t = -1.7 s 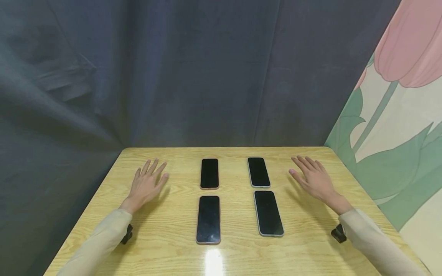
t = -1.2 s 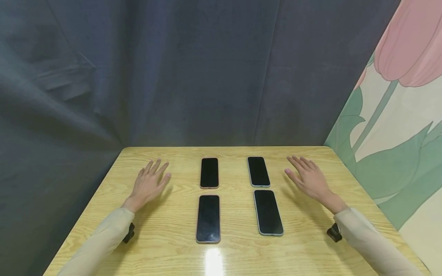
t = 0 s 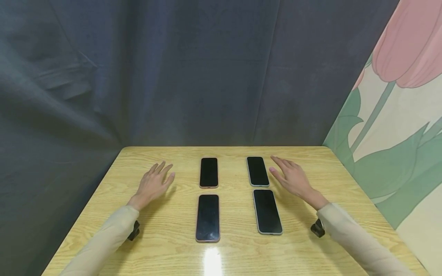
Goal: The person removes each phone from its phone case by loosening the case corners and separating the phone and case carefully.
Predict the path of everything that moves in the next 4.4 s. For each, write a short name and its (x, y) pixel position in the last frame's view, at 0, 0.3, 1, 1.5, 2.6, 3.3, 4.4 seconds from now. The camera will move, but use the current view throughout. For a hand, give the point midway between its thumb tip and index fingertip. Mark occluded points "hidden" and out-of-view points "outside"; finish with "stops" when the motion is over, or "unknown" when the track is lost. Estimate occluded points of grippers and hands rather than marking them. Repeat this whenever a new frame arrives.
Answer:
left hand: (178, 170) (180, 171) (184, 172) (185, 170) (191, 172) (197, 171) (207, 171)
right hand: (277, 163) (271, 163) (259, 164) (251, 165) (236, 171) (225, 176) (218, 182)

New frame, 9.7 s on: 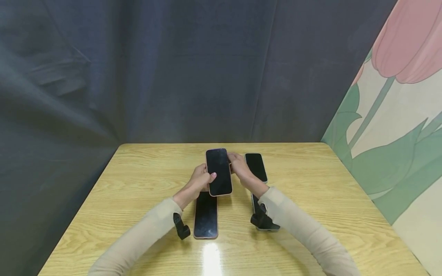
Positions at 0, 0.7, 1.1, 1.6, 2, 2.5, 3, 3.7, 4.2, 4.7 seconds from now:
black smartphone with dark blue edges: (219, 172) (213, 162) (215, 161) (216, 161) (215, 162) (214, 162) (214, 163) stops
pink phone case: (219, 172) (213, 163) (215, 162) (216, 162) (215, 163) (214, 163) (214, 164) stops
left hand: (220, 171) (215, 162) (218, 161) (219, 160) (216, 162) stops
right hand: (231, 156) (228, 164) (231, 165) (234, 164) (232, 165) (230, 167) (234, 163) (229, 165) stops

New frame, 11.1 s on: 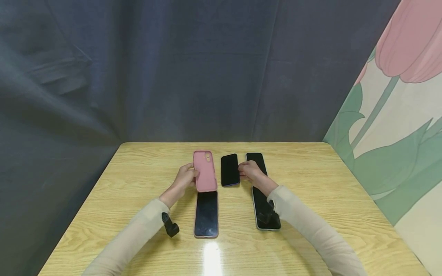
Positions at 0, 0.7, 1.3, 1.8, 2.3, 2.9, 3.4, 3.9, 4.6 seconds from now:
right hand: (244, 167) (245, 167) (244, 168) (247, 173) (251, 175) stops

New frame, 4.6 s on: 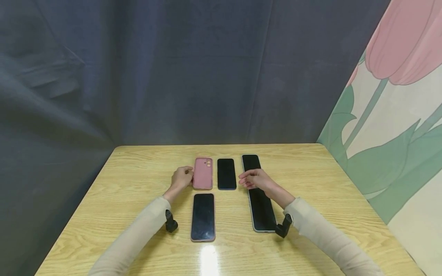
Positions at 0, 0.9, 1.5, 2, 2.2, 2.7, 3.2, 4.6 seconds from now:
left hand: (198, 170) (199, 171) (202, 172) (205, 173) (205, 174) (206, 175) stops
right hand: (248, 178) (252, 175) (255, 173) (260, 172) (262, 171) (260, 177) (259, 176) (259, 172)

